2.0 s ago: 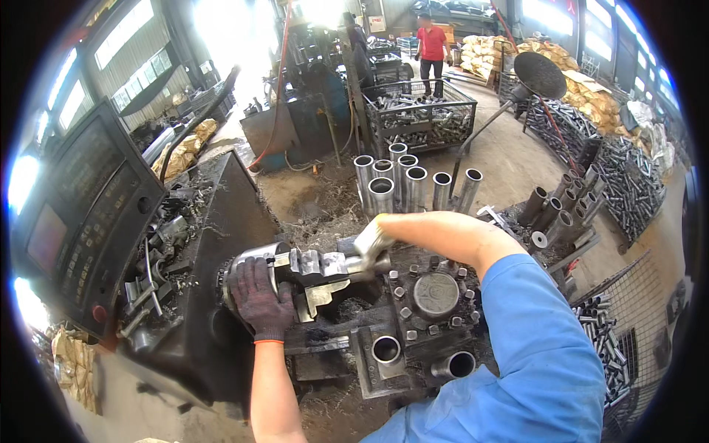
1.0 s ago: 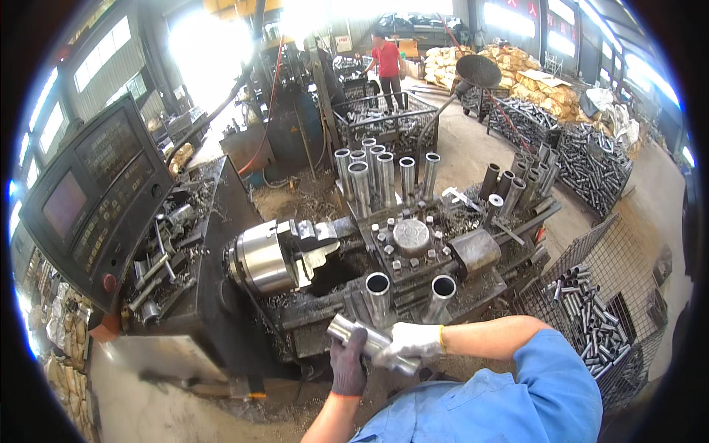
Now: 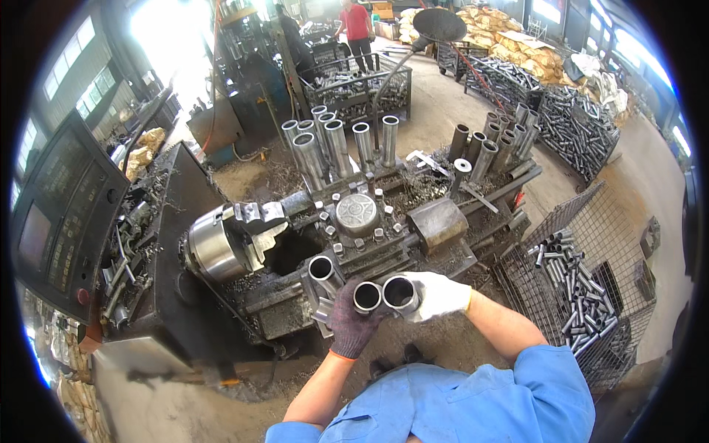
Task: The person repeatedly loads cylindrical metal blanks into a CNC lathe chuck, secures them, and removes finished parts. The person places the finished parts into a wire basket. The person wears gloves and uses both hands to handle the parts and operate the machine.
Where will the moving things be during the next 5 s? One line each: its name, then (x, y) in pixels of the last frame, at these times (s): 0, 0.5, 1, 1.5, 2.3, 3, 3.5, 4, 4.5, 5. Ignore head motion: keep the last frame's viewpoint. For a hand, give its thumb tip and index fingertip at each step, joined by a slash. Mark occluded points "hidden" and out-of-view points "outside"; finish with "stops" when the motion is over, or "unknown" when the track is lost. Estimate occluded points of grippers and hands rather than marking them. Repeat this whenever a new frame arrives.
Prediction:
steel tube: (401, 296) (383, 289) stops
steel tube: (367, 299) (304, 354) (292, 344) (251, 292) (301, 212) (294, 214) stops
metal half sleeve: (325, 315) (325, 315) (302, 317) (236, 270) (293, 204) hidden hidden hidden hidden hidden
metal half sleeve: (320, 351) (306, 363) (290, 351) hidden hidden hidden hidden hidden hidden hidden
left hand: (387, 307)/(358, 280) (264, 339)/(298, 331) (255, 332)/(283, 321) (241, 326)/(242, 291) (283, 360)/(284, 349) (246, 387)/(255, 381) (235, 393)/(246, 398) (187, 379)/(167, 379) (103, 265)/(83, 256) (354, 390)/(350, 385)
right hand: (412, 324)/(386, 285) (401, 321)/(405, 308) (323, 321)/(328, 310) (309, 304)/(274, 261) (324, 219)/(324, 208) (310, 229)/(312, 214) (308, 232)/(310, 219) (361, 198)/(352, 176) (448, 263)/(447, 245) (391, 305)/(383, 270)

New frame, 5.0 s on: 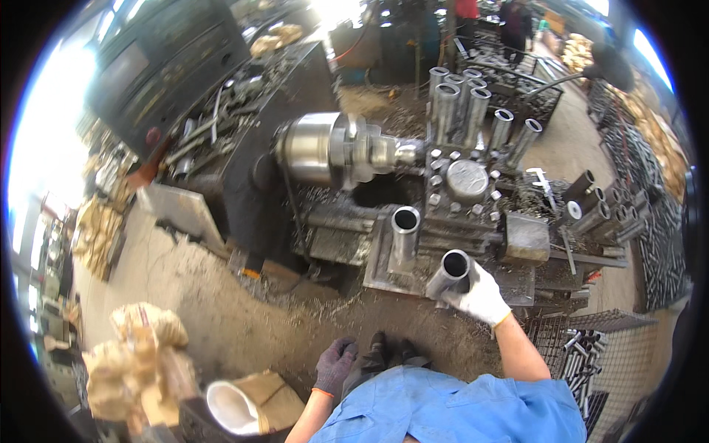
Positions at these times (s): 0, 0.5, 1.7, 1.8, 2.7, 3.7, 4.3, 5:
steel tube: (448, 276) (327, 375) outside stops
left hand: (353, 346)/(353, 339) (328, 426)/(320, 417) outside outside unknown
right hand: (441, 293)/(455, 257) (337, 375)/(336, 363) outside outside outside unknown

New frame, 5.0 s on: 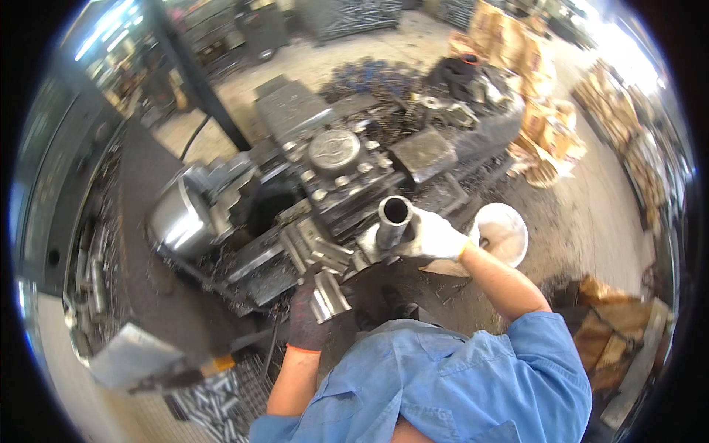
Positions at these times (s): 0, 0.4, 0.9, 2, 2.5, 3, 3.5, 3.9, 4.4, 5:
steel tube: (391, 223) (304, 307) (251, 234) (258, 160) (261, 163) (261, 163) (261, 163) hidden hidden hidden
metal half sleeve: (328, 255) (326, 258) (260, 230) hidden hidden hidden hidden hidden hidden hidden
metal half sleeve: (328, 297) (302, 308) hidden hidden hidden hidden hidden hidden hidden hidden
left hand: (299, 276)/(319, 264) (282, 278)/(305, 273) (250, 240)/(243, 220) (224, 381)/(237, 379) (226, 382)/(219, 382) (111, 180)/(78, 172) (309, 325)/(292, 318) (455, 419)/(459, 416) (464, 362)/(466, 360) (482, 414)/(481, 407)
right hand: (399, 244)/(395, 211) (342, 275)/(331, 253) (270, 265)/(270, 220) (275, 174)/(257, 158) (298, 202)/(280, 190) (380, 254)/(369, 243) (348, 302)/(333, 295) (333, 370)/(327, 368) (329, 367)/(326, 364) (338, 428)/(334, 427)

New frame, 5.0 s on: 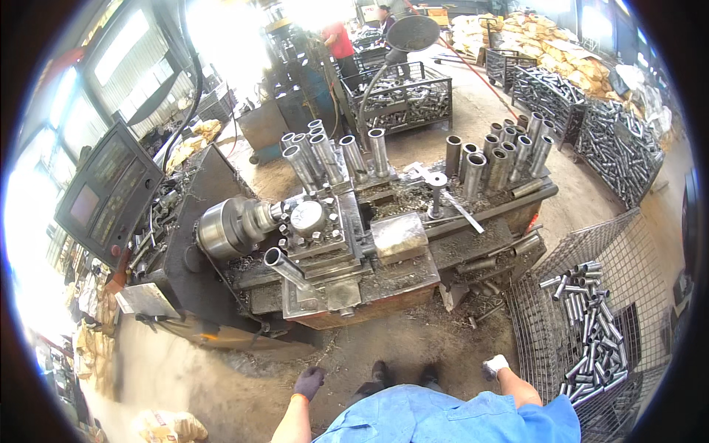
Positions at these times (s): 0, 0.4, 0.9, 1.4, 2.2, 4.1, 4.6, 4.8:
steel tube: (277, 210) (277, 210) (277, 210) (277, 210) (277, 210) (264, 190) (282, 304) (296, 308)
metal half sleeve: hidden hidden hidden hidden hidden (301, 189) (309, 304) (309, 294)
left hand: (322, 369)/(323, 370) (235, 352)/(225, 354) (209, 350)/(216, 349) (253, 303)/(252, 299) (243, 243)/(223, 213) (292, 286)/(270, 262) (289, 295)/(295, 290) (275, 304)/(289, 301)
right hand: (479, 368)/(482, 371) (459, 348)/(462, 352) (441, 220)/(445, 214) (303, 209)/(296, 195) (299, 190)/(297, 185) (307, 199)/(304, 174) (309, 331)/(332, 331) (318, 339)/(325, 331)

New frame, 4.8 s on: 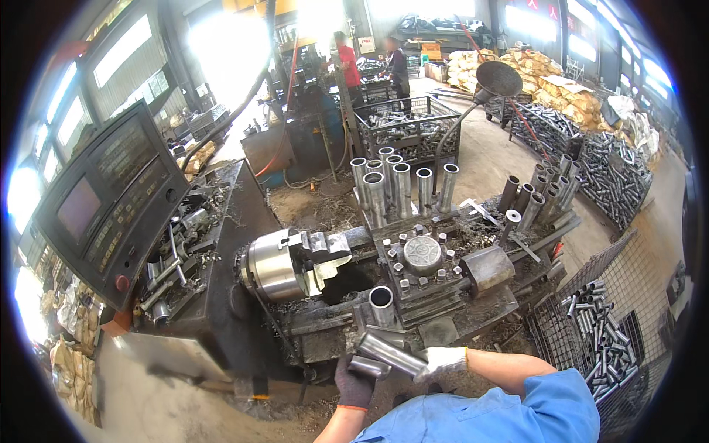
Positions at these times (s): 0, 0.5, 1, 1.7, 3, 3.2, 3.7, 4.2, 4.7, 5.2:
steel tube: (392, 354) (439, 320) stops
steel tube: (383, 308) (384, 300) (375, 300) (341, 340) (364, 218) (367, 236) (356, 247) stops
metal half sleeve: (385, 337) (385, 337) (388, 343) (357, 320) (374, 219) (374, 237) (358, 251) hidden hidden hidden
metal half sleeve: (367, 367) (385, 352) (385, 352) (335, 348) hidden hidden hidden hidden hidden hidden
left hand: (346, 352)/(359, 346) (386, 311)/(360, 285) (388, 304)/(364, 282) (302, 326)/(330, 311) (328, 305)/(312, 282) (329, 347)/(324, 337) (290, 390)/(296, 388) (247, 412)/(262, 417) (219, 388)/(200, 386) (154, 259)/(129, 244)
right hand: (406, 383)/(403, 373) (430, 335)/(436, 318) (394, 375)/(397, 357) (364, 339)/(376, 326) (391, 223)/(373, 202) (395, 237)/(383, 222) (372, 261)/(361, 245) (355, 258)/(343, 236) (447, 231)/(441, 210) (504, 284)/(504, 270)

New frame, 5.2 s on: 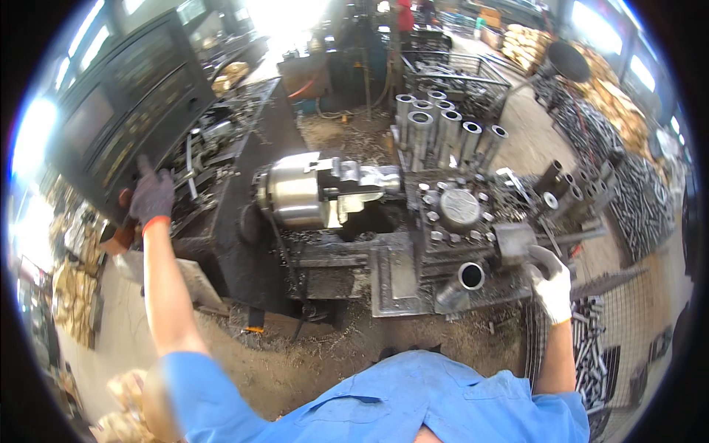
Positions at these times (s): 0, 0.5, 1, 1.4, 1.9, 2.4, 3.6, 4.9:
steel tube: (461, 286) (461, 286) (395, 369) outside hidden hidden hidden hidden
left hand: (165, 172)/(140, 156) (380, 360)/(374, 351) (376, 436)/(367, 430) outside outside outside unknown
right hand: (529, 267)/(532, 252) (451, 300)/(455, 271) (396, 381)/(386, 353) outside unknown

